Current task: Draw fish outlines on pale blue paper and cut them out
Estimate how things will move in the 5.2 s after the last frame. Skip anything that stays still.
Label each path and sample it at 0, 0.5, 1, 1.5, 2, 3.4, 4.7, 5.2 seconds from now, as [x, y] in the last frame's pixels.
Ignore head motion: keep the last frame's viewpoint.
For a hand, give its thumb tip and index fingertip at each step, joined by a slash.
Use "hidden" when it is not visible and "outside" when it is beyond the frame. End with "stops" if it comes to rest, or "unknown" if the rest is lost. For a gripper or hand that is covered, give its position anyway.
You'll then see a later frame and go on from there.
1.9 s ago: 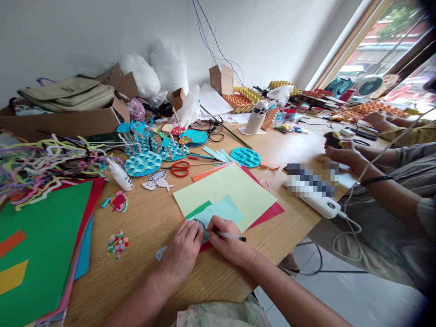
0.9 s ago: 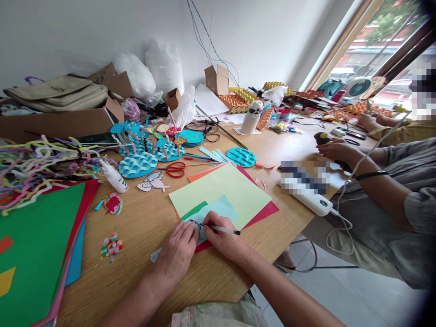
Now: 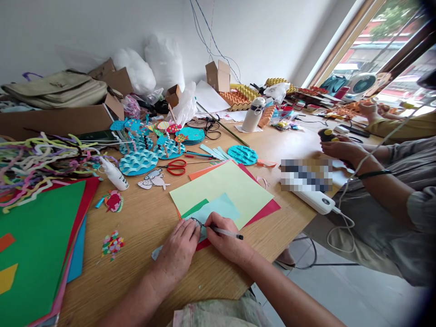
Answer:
clear pen with black cap: [224, 233] [225, 237] [224, 236] [224, 238] [227, 238] [224, 241] [225, 240] [229, 244]
right hand: [211, 230]/[206, 230] [211, 234]/[206, 234] [211, 234]/[206, 234] [211, 235]/[206, 235] [212, 237]/[208, 237] [211, 239]/[206, 239] [211, 238]/[206, 239] [215, 242]/[211, 242]

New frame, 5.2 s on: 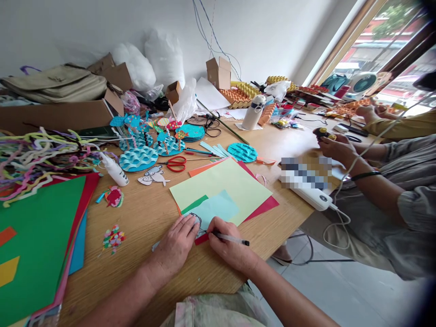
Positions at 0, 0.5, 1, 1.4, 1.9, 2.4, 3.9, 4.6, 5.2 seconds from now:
clear pen with black cap: [228, 238] [232, 234] [225, 235] [218, 232] [231, 228] [227, 235] [230, 232] [224, 233] [229, 237]
right hand: [214, 236]/[210, 236] [216, 234]/[213, 235] [207, 222]/[203, 223] [202, 221]/[199, 221] [213, 227]/[210, 228] [211, 236]/[209, 237] [215, 233]/[213, 235] [210, 232]/[206, 232] [215, 235]/[212, 236]

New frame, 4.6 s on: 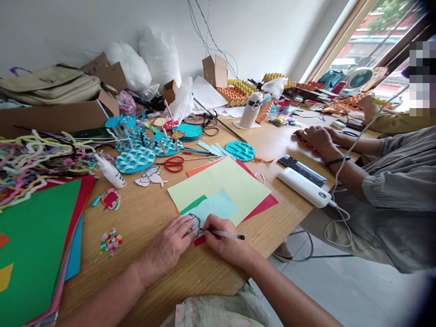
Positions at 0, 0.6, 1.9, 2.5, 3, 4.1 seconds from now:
clear pen with black cap: [223, 233] [228, 237] [224, 247] [225, 245] [224, 248] [212, 223]
right hand: [209, 232]/[205, 233] [214, 236]/[211, 237] [209, 244]/[204, 244] [208, 244]/[205, 244] [207, 244]/[203, 244] [203, 219]/[196, 210]

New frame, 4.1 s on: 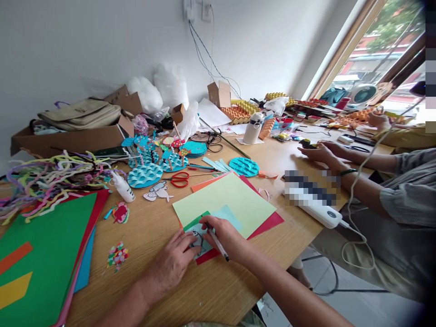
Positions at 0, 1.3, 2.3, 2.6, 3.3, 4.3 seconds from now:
clear pen with black cap: [215, 240] [214, 223] [214, 223] [215, 223] [217, 223] [235, 239]
small black-outlined fish template: [197, 240] [195, 241] [157, 207] stops
gray-blue finned fish cutout: hidden [166, 269] [166, 269] [166, 269] [166, 267] [183, 247]
left hand: [186, 251]/[202, 250] [192, 249]/[196, 237] [156, 208]/[162, 206] [153, 202]/[160, 198] [157, 267]/[171, 255] [175, 247]/[189, 250]
right hand: [206, 235]/[199, 226] [205, 211]/[199, 210] [205, 212]/[199, 213] [205, 212]/[200, 212] [206, 211]/[201, 211] [215, 239]/[212, 239]

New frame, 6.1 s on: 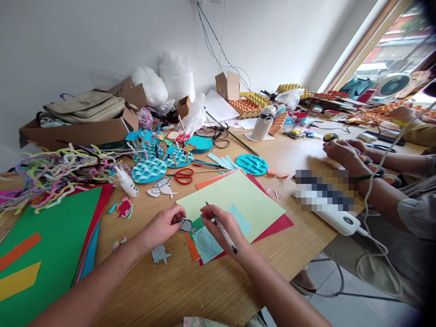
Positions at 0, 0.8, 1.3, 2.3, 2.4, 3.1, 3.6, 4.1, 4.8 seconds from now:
clear pen with black cap: [223, 230] [236, 238] [226, 247] [226, 256] [230, 259] [226, 266] [227, 266] [227, 267] [232, 226]
small black-outlined fish template: [187, 225] [210, 234] [205, 242] stops
left hand: [181, 224]/[185, 221] [187, 227]/[194, 231] [185, 249]/[204, 243] [199, 250]/[204, 247] [199, 250]/[204, 247] [193, 248]/[206, 242] [194, 248]/[206, 244] [193, 250]/[206, 247] [193, 238]/[196, 235]
right hand: [204, 220]/[200, 214] [217, 233]/[216, 228] [214, 240]/[211, 237] [215, 243]/[210, 238] [216, 246]/[211, 242] [216, 253]/[208, 248] [215, 252]/[208, 248] [215, 254]/[208, 250] [227, 225]/[217, 215]

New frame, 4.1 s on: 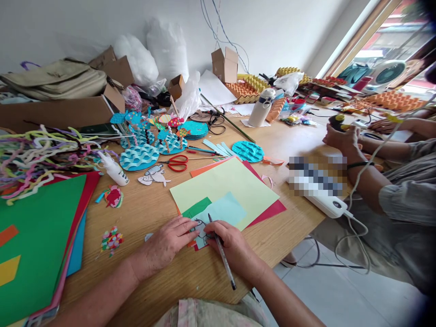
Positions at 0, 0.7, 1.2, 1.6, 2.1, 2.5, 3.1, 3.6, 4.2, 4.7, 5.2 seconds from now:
clear pen with black cap: [222, 252] [228, 213] [222, 210] [223, 213] [213, 240] [212, 239] [213, 239] [213, 240] stops
pale blue paper sheet: [218, 213] [214, 221] [214, 221] [213, 221] [221, 210] stops
left hand: [187, 237]/[201, 233] [188, 225]/[190, 223] [189, 221]/[190, 223] [187, 218]/[189, 223] [183, 221]/[192, 225] [188, 225]/[193, 231] [192, 230]/[196, 235] [190, 232]/[197, 233] stops
right hand: [210, 239]/[203, 237] [223, 211]/[213, 202] [223, 203]/[208, 203] [220, 208]/[210, 203] [206, 235]/[198, 229] [204, 235]/[197, 228] [208, 234]/[197, 229] [208, 236]/[197, 229] [206, 237]/[197, 230] [207, 240]/[198, 230] [204, 240]/[198, 230]

